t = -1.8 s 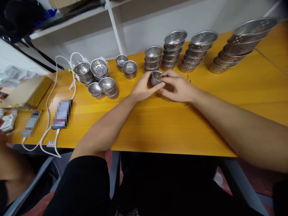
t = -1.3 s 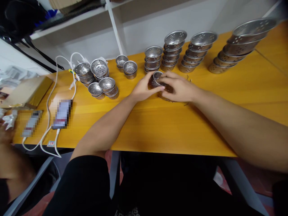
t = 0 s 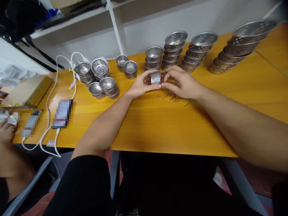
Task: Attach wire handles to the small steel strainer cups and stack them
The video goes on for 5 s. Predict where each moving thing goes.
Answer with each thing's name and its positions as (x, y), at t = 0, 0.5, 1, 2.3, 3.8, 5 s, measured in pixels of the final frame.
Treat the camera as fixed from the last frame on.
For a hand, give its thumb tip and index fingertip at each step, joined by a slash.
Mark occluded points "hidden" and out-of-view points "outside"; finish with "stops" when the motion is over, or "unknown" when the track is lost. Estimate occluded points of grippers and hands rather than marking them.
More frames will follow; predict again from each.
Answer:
small steel strainer cup: (155, 79) (152, 75) (142, 54) (155, 44) stops
small steel strainer cup: (130, 67) (130, 67) hidden hidden (151, 87) (151, 83)
small steel strainer cup: (131, 75) (131, 75) hidden hidden (149, 93) hidden
left hand: (159, 89)/(159, 72) (154, 74)/(155, 74) (153, 57)/(138, 43) (142, 65)/(135, 44) (158, 97)/(153, 82) (158, 94)/(156, 73)
right hand: (161, 86)/(161, 85) (164, 80)/(167, 79) (155, 93)/(159, 89) (156, 92)/(157, 89) (164, 85)/(162, 83) (155, 91)/(155, 87)

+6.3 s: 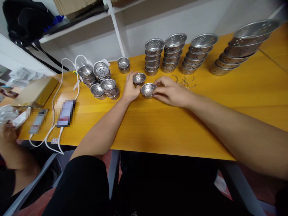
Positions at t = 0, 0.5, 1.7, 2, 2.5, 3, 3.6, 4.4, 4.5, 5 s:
small steel strainer cup: (140, 79) hidden hidden hidden (145, 82) stops
small steel strainer cup: (148, 91) (152, 79) (151, 81) (141, 76) stops
small steel strainer cup: (108, 86) (108, 86) (108, 86) (108, 86) (108, 86) (108, 86) (114, 83) (123, 78) (132, 75) (148, 81)
small steel strainer cup: (112, 93) (112, 93) (112, 93) (112, 93) (112, 93) (112, 93) (118, 89) (127, 83) (137, 82) (149, 89)
left hand: (139, 86)/(138, 73) (153, 90)/(149, 73) (156, 92)/(153, 73) (147, 80)/(136, 61) (144, 81)/(135, 66) (146, 82)/(140, 68) (136, 82)/(129, 73) (125, 83)/(123, 81) (134, 85)/(131, 83) (154, 88)/(144, 70)
right hand: (154, 96)/(150, 97) (157, 89)/(151, 87) (157, 88)/(157, 85) (161, 87)/(166, 84) (156, 94)/(153, 82) (156, 94)/(153, 88) (156, 94)/(154, 89) (156, 91)/(152, 85) (154, 94)/(151, 76) (152, 96)/(152, 84)

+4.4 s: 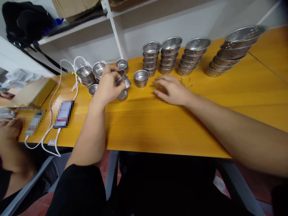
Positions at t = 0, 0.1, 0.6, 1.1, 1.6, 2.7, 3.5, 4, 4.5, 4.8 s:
small steel strainer cup: (141, 83) (141, 83) (141, 83) (141, 83) (141, 83) (141, 83) (141, 83) (141, 83) (149, 87) (146, 92)
small steel strainer cup: (141, 77) (141, 77) (141, 77) (141, 77) (141, 77) (141, 77) (141, 77) (141, 77) (149, 80) (146, 85)
small steel strainer cup: (122, 79) (131, 76) (146, 81) (148, 87) (146, 85) (147, 85) (143, 84) (129, 75) (133, 75) (136, 74)
small steel strainer cup: (126, 84) (135, 83) (147, 90) (144, 92) (142, 92) (140, 91) (138, 92) (132, 85) stops
left hand: (123, 84)/(121, 82) (132, 86)/(130, 84) (152, 89)/(142, 71) (157, 96)/(151, 82) (151, 92)/(149, 83) (152, 94)/(149, 78) (145, 91)/(145, 80) (128, 73)/(131, 74) unknown
right hand: (154, 92)/(150, 86) (152, 94)/(149, 77) (151, 96)/(150, 85) (151, 102)/(143, 90) (152, 98)/(146, 94) (153, 93)/(152, 91) (153, 95)/(154, 92) (155, 91)/(158, 91) (153, 93)/(152, 74) (152, 95)/(148, 77)

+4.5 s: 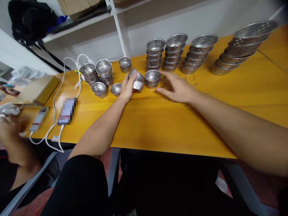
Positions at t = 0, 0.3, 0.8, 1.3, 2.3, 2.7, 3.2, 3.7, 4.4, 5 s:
small steel strainer cup: (153, 77) (149, 83) (151, 85) stops
small steel strainer cup: (136, 73) (139, 72) (156, 72) (154, 75) (145, 69) stops
small steel strainer cup: (135, 84) (136, 84) (139, 83) (139, 82) (139, 80) (147, 85) (147, 85) (148, 85) (143, 84) (144, 79)
right hand: (156, 91)/(155, 72) (155, 93)/(151, 75) (157, 86)/(150, 85) (156, 84)/(147, 83) (154, 91)/(155, 92) (153, 96)/(146, 85) (152, 93)/(153, 91) (151, 92)/(156, 90) (161, 88)/(162, 81) (154, 95)/(152, 73)

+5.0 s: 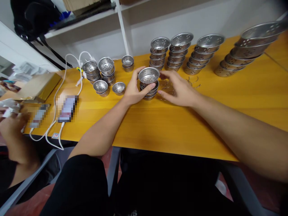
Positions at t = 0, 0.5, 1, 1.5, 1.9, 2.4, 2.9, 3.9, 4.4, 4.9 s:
small steel strainer cup: (149, 97) (149, 97) (149, 94) (146, 90) stops
small steel strainer cup: (149, 94) (149, 94) (149, 90) (146, 86) stops
small steel strainer cup: (149, 89) (149, 89) (150, 85) (146, 75) stops
small steel strainer cup: (148, 77) (149, 80) (150, 77) (146, 67) stops
small steel strainer cup: (119, 89) (119, 89) (119, 89) (124, 86) (128, 84) (148, 91) (149, 88) (151, 90) (151, 90) (138, 71)
left hand: (153, 83)/(144, 62) (154, 87)/(149, 66) (153, 86)/(147, 64) (128, 92)/(122, 79) (130, 93)/(122, 81) (143, 102)/(148, 87) (151, 101)/(153, 83) (151, 102)/(154, 83) (148, 102)/(154, 84) (143, 78)/(138, 62)
right hand: (156, 94)/(155, 72) (156, 94)/(150, 76) (155, 95)/(155, 67) (152, 104)/(145, 95) (153, 101)/(146, 92) (155, 97)/(147, 88) (156, 101)/(147, 94) (155, 99)/(153, 97) (154, 99)/(158, 96) (159, 92)/(159, 84)

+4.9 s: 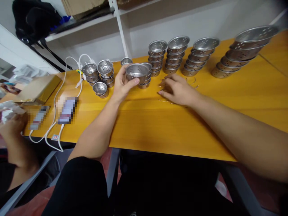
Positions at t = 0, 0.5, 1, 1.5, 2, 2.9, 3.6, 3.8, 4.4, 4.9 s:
small steel strainer cup: (144, 86) (147, 89) (145, 95) (145, 95) (145, 93) (146, 82) stops
small steel strainer cup: (144, 82) (148, 85) (145, 91) (145, 91) (145, 89) (146, 78) stops
small steel strainer cup: (146, 78) (148, 80) (145, 87) (145, 87) (145, 85) (146, 73) stops
small steel strainer cup: (147, 68) (149, 73) (145, 82) (145, 82) (145, 80) (146, 68) stops
small steel strainer cup: (136, 73) (133, 71) (144, 74) (144, 73) (145, 71) (147, 60) stops
small steel strainer cup: (126, 62) (126, 62) (126, 62) (126, 62) (126, 62) (127, 62) (132, 84) (134, 85) (151, 95) (153, 94)
small steel strainer cup: (127, 71) (127, 71) (127, 71) (127, 71) (127, 71) (129, 69) (134, 91) (134, 92) (133, 88) (128, 86)
left hand: (141, 80)/(137, 64) (134, 71)/(131, 68) (143, 84)/(142, 68) (144, 83)/(143, 70) (148, 85)/(140, 68) (138, 73)/(130, 64) (139, 89)/(130, 79) (139, 93)/(132, 77) (156, 102)/(153, 87) (157, 104)/(154, 87)
right hand: (158, 93)/(158, 86) (152, 97)/(153, 71) (152, 100)/(152, 69) (152, 99)/(151, 70) (151, 99)/(153, 68) (152, 99)/(147, 89) (153, 98)/(148, 91) (153, 97)/(148, 90) (154, 96)/(147, 90) (155, 88)/(152, 80)

